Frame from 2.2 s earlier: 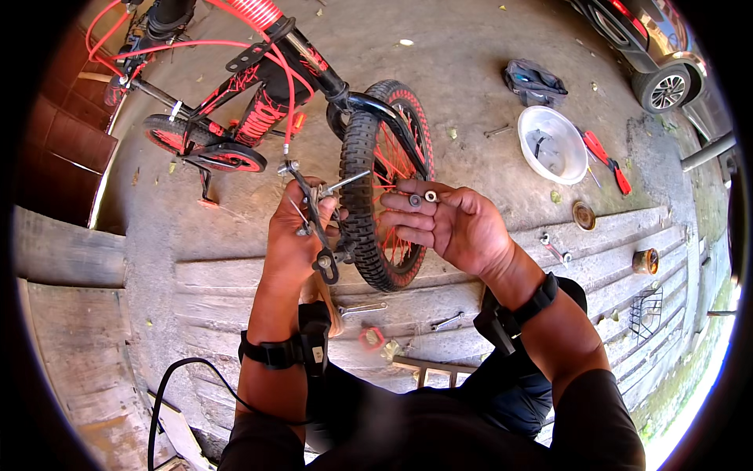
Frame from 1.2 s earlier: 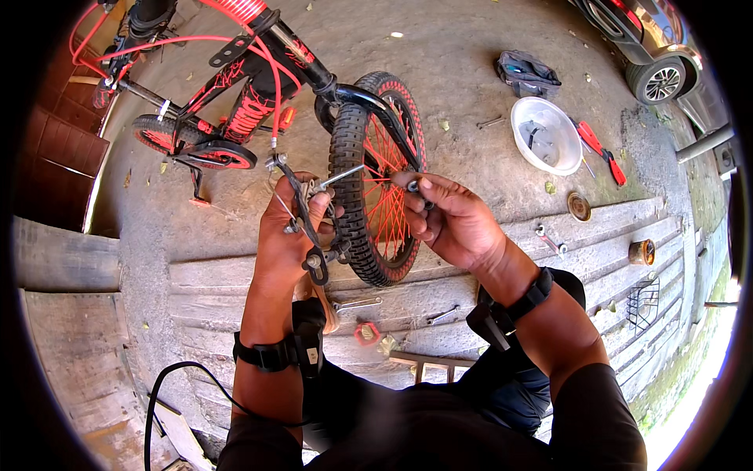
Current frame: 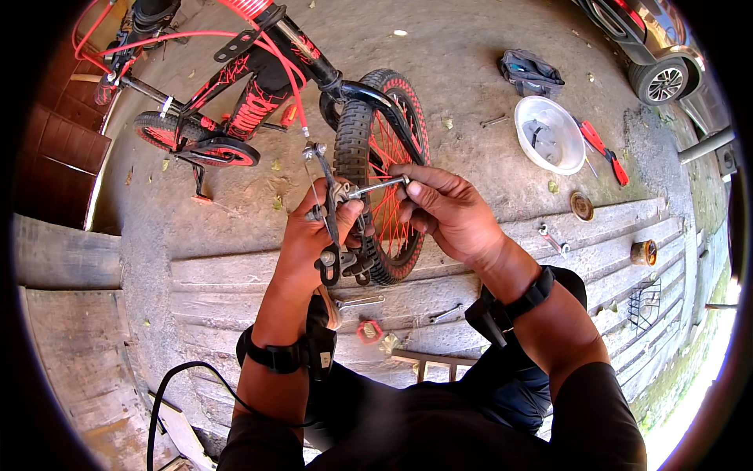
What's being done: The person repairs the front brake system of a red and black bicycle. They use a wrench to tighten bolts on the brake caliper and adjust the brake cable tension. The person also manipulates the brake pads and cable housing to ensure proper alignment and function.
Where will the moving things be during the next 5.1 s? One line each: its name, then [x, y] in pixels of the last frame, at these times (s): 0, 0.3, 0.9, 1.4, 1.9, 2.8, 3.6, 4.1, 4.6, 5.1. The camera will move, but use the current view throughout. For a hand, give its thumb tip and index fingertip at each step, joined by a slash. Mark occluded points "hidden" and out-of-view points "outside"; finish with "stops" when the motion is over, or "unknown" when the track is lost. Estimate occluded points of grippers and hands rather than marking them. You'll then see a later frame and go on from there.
bicycle brake caliper: [334, 205] [334, 204] [335, 199] [335, 197] [336, 197] [339, 197] [346, 197] [358, 187] [352, 166] [344, 163]
small silver nut: [405, 180] [397, 182] [379, 190] [369, 192] [368, 191] [367, 189] [372, 188] hidden hidden hidden
dark round spacer washer: hidden hidden hidden hidden hidden [410, 175] [389, 182] hidden hidden hidden
left hand: [360, 201]/[355, 191] [361, 201]/[357, 191] [364, 201]/[372, 196] [364, 204]/[373, 191] unknown
right hand: [413, 187]/[395, 172] [402, 190]/[387, 176] [387, 200]/[381, 181] [391, 201]/[376, 188] [422, 178]/[403, 166] [417, 184]/[398, 162] [398, 187]/[385, 171] [387, 195]/[372, 185] [382, 206]/[371, 195] [371, 185]/[364, 173]

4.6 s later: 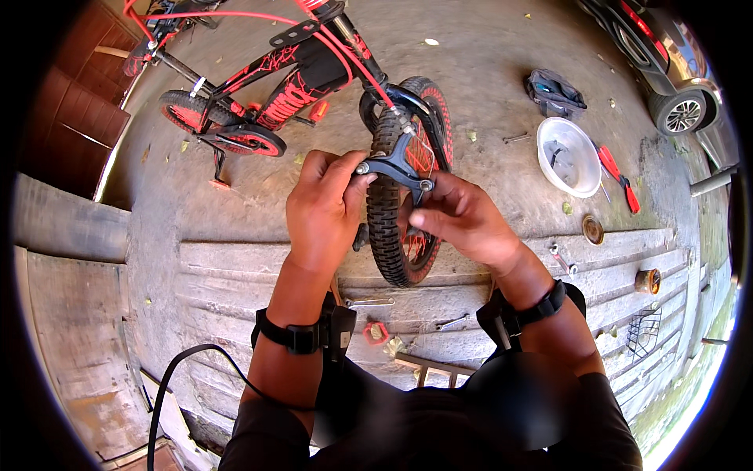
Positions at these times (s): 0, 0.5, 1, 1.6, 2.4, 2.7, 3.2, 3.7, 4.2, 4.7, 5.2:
bicycle brake caliper: [391, 167] [380, 164] [399, 158] [486, 175] [447, 167] [450, 167] [455, 169] [454, 170] [454, 175] [456, 185] [460, 193]
left hand: [366, 177]/[359, 155] [365, 171]/[345, 154] [266, 162]/[265, 158] [310, 237]/[306, 236] [317, 241]/[318, 240] [320, 241]/[316, 238] [322, 243]/[317, 239] [326, 240]/[324, 237] [355, 219]/[356, 216] [355, 229]/[357, 228] [358, 224]/[357, 228]
right hand: [416, 209]/[406, 198] [404, 188]/[397, 176] [426, 175]/[417, 160] [473, 154]/[481, 179] [434, 166]/[449, 182] [436, 168]/[451, 184] [442, 168]/[456, 188] [441, 163]/[457, 184] [442, 159]/[458, 182] [444, 165]/[460, 190] [448, 175]/[464, 203]

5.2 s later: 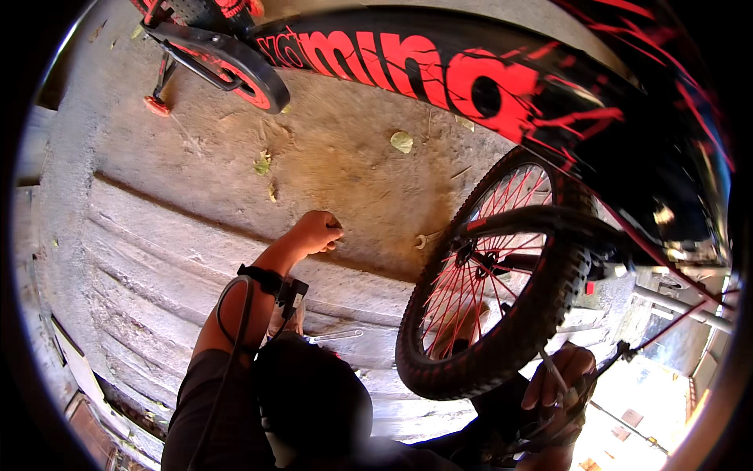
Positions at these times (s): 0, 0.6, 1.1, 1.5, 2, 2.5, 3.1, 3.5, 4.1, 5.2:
bicycle brake caliper: [576, 400] [560, 387] [561, 381] [522, 398] [526, 397] [505, 386] [508, 395] [525, 420] [528, 413] [532, 401]
dark round spacer washer: hidden [278, 356] [465, 427] [475, 375] [477, 383] hidden hidden hidden hidden hidden
left hand: [341, 233]/[338, 237] [260, 345]/[255, 343] [468, 433]/[483, 414] [480, 366]/[483, 355] [484, 372]/[487, 362] [484, 401]/[490, 387] [499, 398]/[507, 378] [497, 396]/[512, 372] [512, 402]/[514, 384] [506, 397]/[511, 374]
right hand: [583, 386]/[562, 388] [567, 414]/[556, 399] [562, 398]/[551, 389] [541, 413]/[536, 401] [538, 412]/[546, 396] [524, 410]/[513, 357] [504, 448]/[555, 307] [518, 470]/[573, 329] [524, 450]/[581, 328] [530, 437]/[579, 323]

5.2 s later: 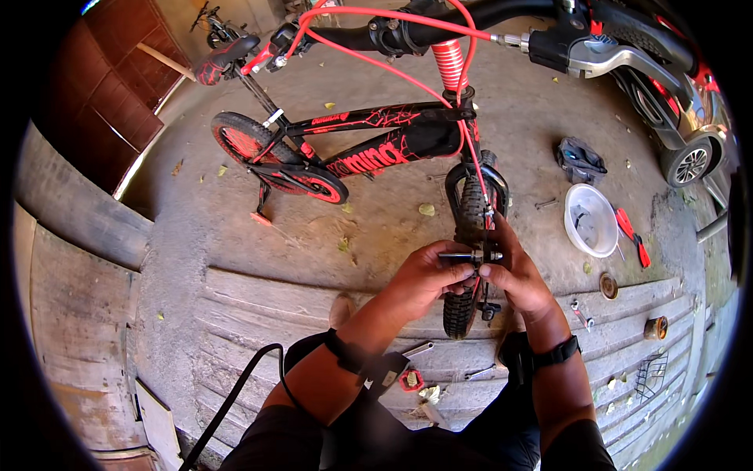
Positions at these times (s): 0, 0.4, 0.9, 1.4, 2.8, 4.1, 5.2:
left hand: [469, 265]/[471, 257] [469, 265]/[471, 255] [460, 266]/[467, 253] [449, 251]/[456, 246] [439, 239]/[445, 233] [461, 250]/[468, 244] [465, 249]/[469, 237]
right hand: [484, 271]/[492, 212] [485, 271]/[494, 211] [490, 268]/[493, 212] [497, 263]/[494, 211] [498, 259]/[496, 209] [482, 264]/[497, 209] [482, 267]/[502, 202]

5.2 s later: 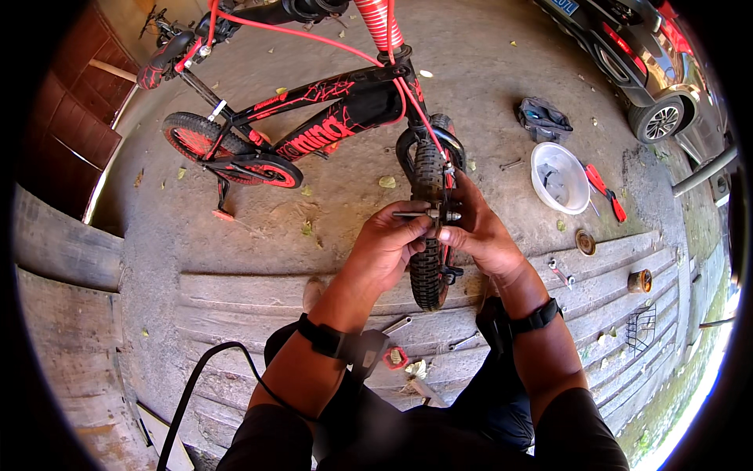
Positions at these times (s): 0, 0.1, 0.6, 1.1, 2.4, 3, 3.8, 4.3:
bicycle brake caliper: [442, 218] [441, 217] [428, 188] [427, 169] [422, 175] stops
left hand: [422, 218]/[425, 204] [420, 213]/[420, 201] [409, 182]/[408, 174] [415, 172]/[420, 157] [406, 183]/[412, 162] [407, 180]/[410, 173] [402, 192]/[397, 186] [402, 191]/[396, 184]
right hand: [441, 234]/[458, 165] [439, 233]/[456, 168] [447, 198]/[463, 181] [445, 180]/[464, 174] [440, 198]/[452, 183] [441, 197]/[449, 184] [441, 194]/[452, 181] [455, 200]/[468, 170]

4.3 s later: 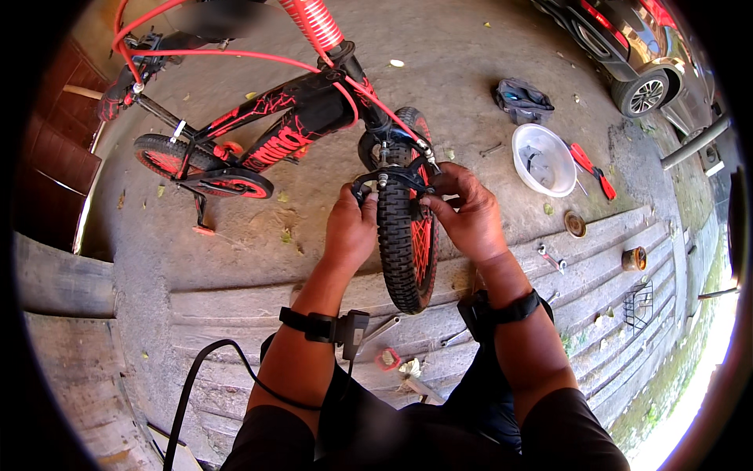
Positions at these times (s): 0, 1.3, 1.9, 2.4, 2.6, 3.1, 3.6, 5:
bicycle brake caliper: [389, 175] [389, 176] [389, 177] [390, 190] [384, 195] stops
left hand: [371, 195]/[365, 188] [372, 196]/[366, 191] [371, 196]/[368, 191] [365, 216]/[368, 206] [361, 227]/[366, 218] [363, 235]/[367, 227] [365, 240]/[383, 205] [395, 243]/[394, 217]
right hand: [426, 202]/[439, 167] [426, 201]/[426, 189] [425, 200]/[424, 186] [425, 206]/[419, 190] [419, 212]/[425, 175] [421, 215]/[426, 175] [416, 217]/[413, 186] [420, 199]/[411, 173]

